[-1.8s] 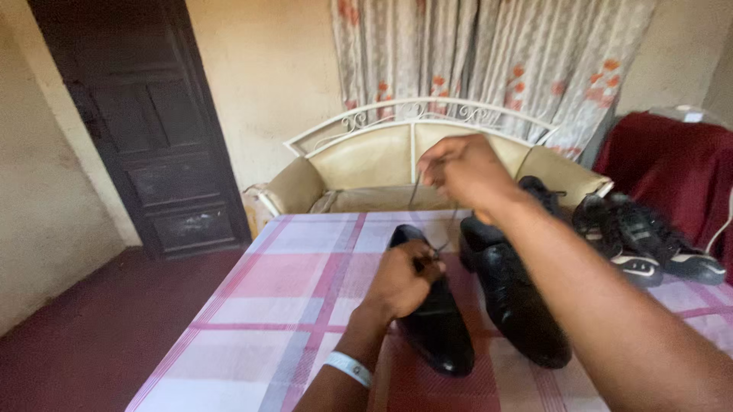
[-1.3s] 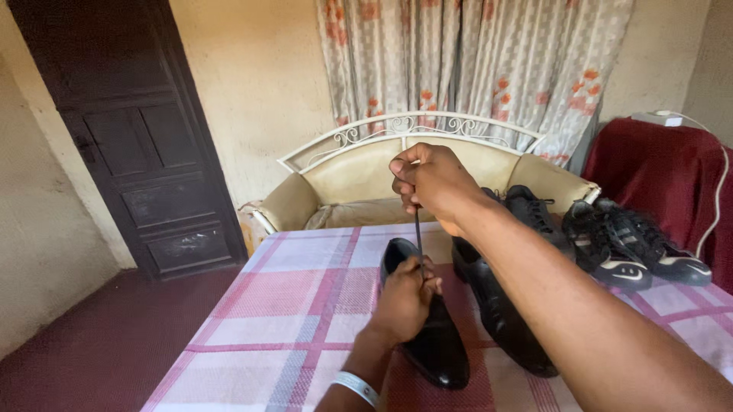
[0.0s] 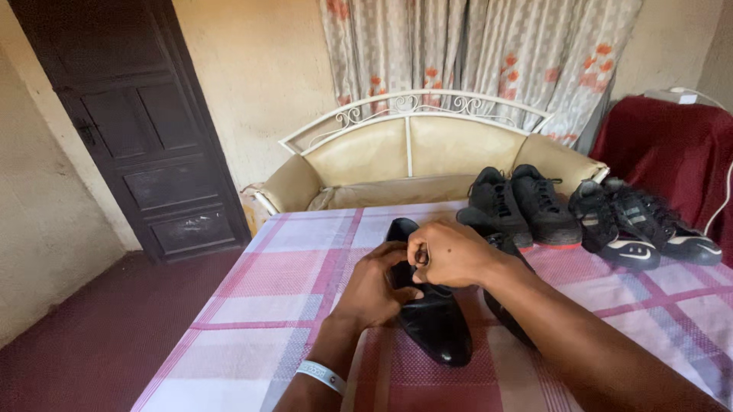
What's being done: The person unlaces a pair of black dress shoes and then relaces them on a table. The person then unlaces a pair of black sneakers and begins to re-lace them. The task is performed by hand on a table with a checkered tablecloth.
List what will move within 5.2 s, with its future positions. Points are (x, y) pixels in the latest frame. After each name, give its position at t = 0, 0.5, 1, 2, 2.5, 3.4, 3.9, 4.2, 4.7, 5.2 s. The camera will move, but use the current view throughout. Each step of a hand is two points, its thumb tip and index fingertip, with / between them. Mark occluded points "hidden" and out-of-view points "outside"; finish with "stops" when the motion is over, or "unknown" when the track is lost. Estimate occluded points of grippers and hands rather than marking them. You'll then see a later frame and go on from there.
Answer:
black leather dress shoe: (427, 302) (427, 302) (425, 305) (434, 302) (435, 302) (433, 301) (429, 299) (429, 295) (422, 294) (350, 273)
thin black shoelace: (418, 265) (410, 280) (403, 283) (430, 264) (433, 261) (444, 205) (417, 258) (413, 266) (407, 277) (401, 287)
left hand: (417, 297)/(416, 258) (407, 296)/(399, 268) (397, 285)/(399, 278) (429, 285)/(424, 273) (426, 276)/(417, 267) (462, 266)/(455, 247) (412, 263)/(423, 243) (418, 262)/(396, 249) (411, 265)/(390, 264) (332, 240)/(332, 225)
right hand: (418, 279)/(417, 263) (420, 290)/(420, 284) (409, 296)/(414, 279) (437, 268)/(434, 252) (439, 278)/(435, 251) (421, 145)/(417, 146) (422, 211)/(418, 211) (416, 248)/(434, 229) (421, 249)/(446, 270) (376, 226)/(380, 243)

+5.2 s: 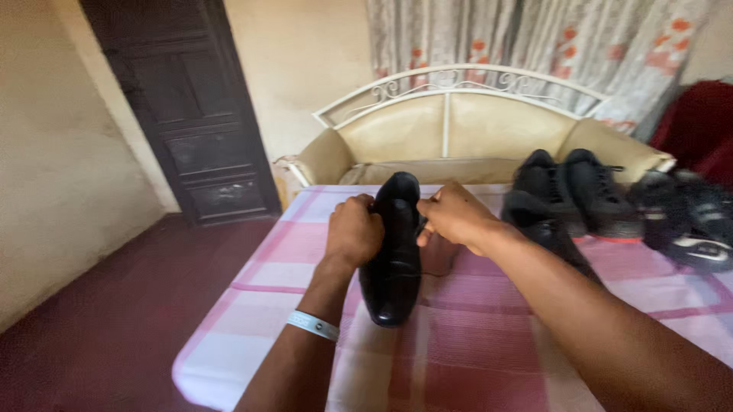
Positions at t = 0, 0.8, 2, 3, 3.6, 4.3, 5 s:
black leather dress shoe: (393, 252) (281, 270) (338, 274) stops
black leather dress shoe: (550, 245) (550, 245) (550, 245) (550, 245) (550, 245) (550, 245) (547, 271)
thin black shoelace: (441, 270) (441, 270) (343, 222) (316, 267) (312, 279) (355, 304) (355, 304)
left hand: (371, 217)/(371, 203) (273, 236)/(275, 224) (346, 215)/(360, 219) (296, 305)/(293, 309) (316, 317)/(299, 339) (443, 258)/(431, 245) (532, 254)/(510, 201)
right hand: (419, 205)/(421, 223) (313, 229)/(316, 245) (320, 160)/(326, 169) (345, 233)/(343, 238) (345, 243)/(352, 235) (448, 229)/(453, 215) (540, 249)/(535, 242)

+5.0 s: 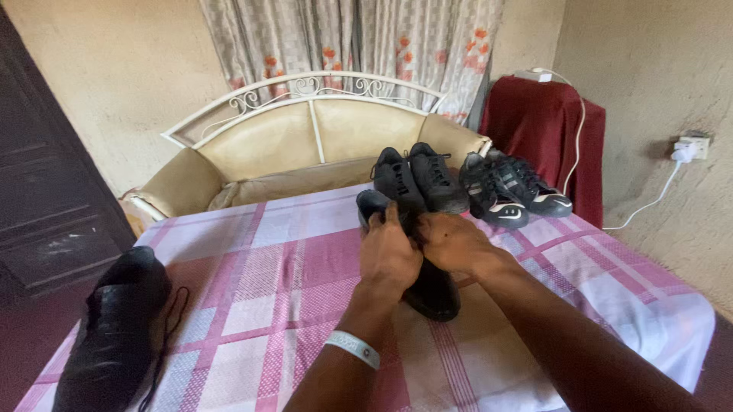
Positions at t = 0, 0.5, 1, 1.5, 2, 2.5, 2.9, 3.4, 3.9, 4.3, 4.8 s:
black leather dress shoe: (416, 261) (431, 258) (386, 273) (384, 285) (384, 288) (384, 287) (385, 283) (387, 285) stops
thin black shoelace: (415, 237) (415, 237) (415, 237) (368, 227) (368, 215) (361, 237) (370, 242) (362, 240) (348, 243) (355, 245) (361, 247)
left hand: (413, 246)/(390, 201) (428, 235)/(411, 214) (385, 252)/(377, 211) (370, 234)/(377, 229) (374, 238)/(375, 236) (351, 222)/(351, 225) (340, 225)/(352, 225) (368, 246)/(362, 235) (362, 245)/(354, 239) (362, 248)/(357, 242) (370, 247)/(361, 241)
right hand: (421, 239)/(419, 233) (437, 236)/(437, 221) (390, 239)/(393, 215) (385, 229)/(382, 226) (396, 189)/(391, 184) (384, 247)/(380, 230) (415, 219)/(402, 208) (386, 248)/(377, 231) (375, 250)/(364, 237) (375, 247)/(375, 240) (384, 248)/(382, 242)

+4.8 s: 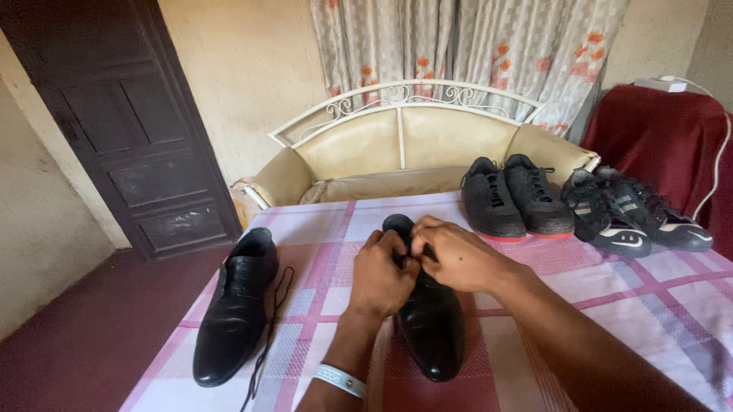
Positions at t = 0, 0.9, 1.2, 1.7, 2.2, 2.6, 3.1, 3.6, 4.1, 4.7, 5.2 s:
left hand: (409, 258)/(400, 251) (409, 248)/(404, 244) (402, 250)/(399, 241) (394, 236)/(384, 231) (364, 225)/(388, 248) (405, 259)/(400, 250) (386, 260)/(396, 242) (414, 259)/(401, 245) (406, 257)/(401, 244) (400, 263)/(391, 256) (395, 265)/(390, 254)
right hand: (423, 260)/(422, 254) (421, 266)/(427, 253) (426, 252)/(434, 250) (433, 247)/(435, 243) (454, 230)/(450, 223) (410, 268)/(417, 263) (454, 233)/(442, 234) (425, 252)/(433, 252) (460, 243)/(454, 235) (418, 261)/(411, 261) (413, 266)/(407, 260)

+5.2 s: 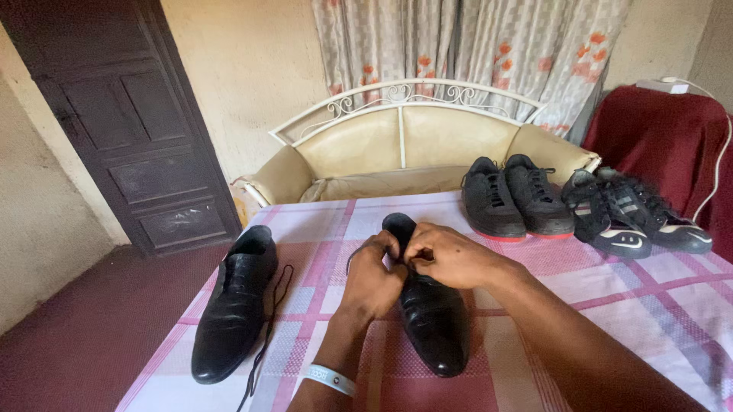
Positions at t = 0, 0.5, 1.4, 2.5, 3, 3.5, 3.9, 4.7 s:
thin black shoelace: (408, 261) (408, 257) (416, 249) (449, 267) (438, 270) (426, 275) (427, 277) (414, 267)
left hand: (397, 267)/(392, 255) (396, 268)/(398, 253) (390, 265)/(392, 254) (410, 258)/(410, 257) (424, 277)/(417, 266) (414, 257)/(405, 245) (416, 247)/(401, 242) (370, 220)/(380, 235)
right hand: (415, 267)/(408, 261) (412, 254)/(413, 259) (434, 241)/(424, 236) (466, 241)/(477, 237) (443, 279)/(432, 254) (429, 278)/(427, 234) (434, 269)/(431, 245) (427, 272)/(426, 242)

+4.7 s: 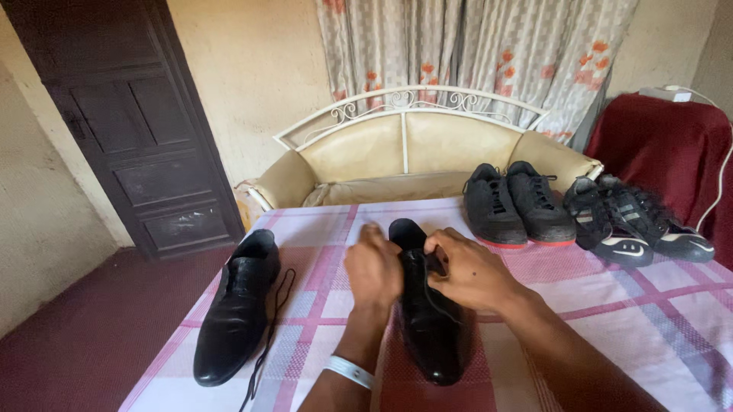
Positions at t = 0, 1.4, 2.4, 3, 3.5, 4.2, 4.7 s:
thin black shoelace: (417, 272) (423, 271) (416, 270) (417, 269) (417, 266) (402, 259) (406, 243)
left hand: (374, 225)/(384, 240) (403, 268)/(404, 266) (409, 270)/(401, 262) (410, 270)/(413, 264) (416, 278)/(425, 265) (395, 248)/(397, 256) (401, 248)/(403, 254)
right hand: (430, 278)/(429, 247) (437, 264)/(432, 247) (424, 291)/(425, 283) (432, 276)/(428, 270) (428, 280)/(421, 263) (422, 272)/(425, 267) (413, 246)/(415, 250)

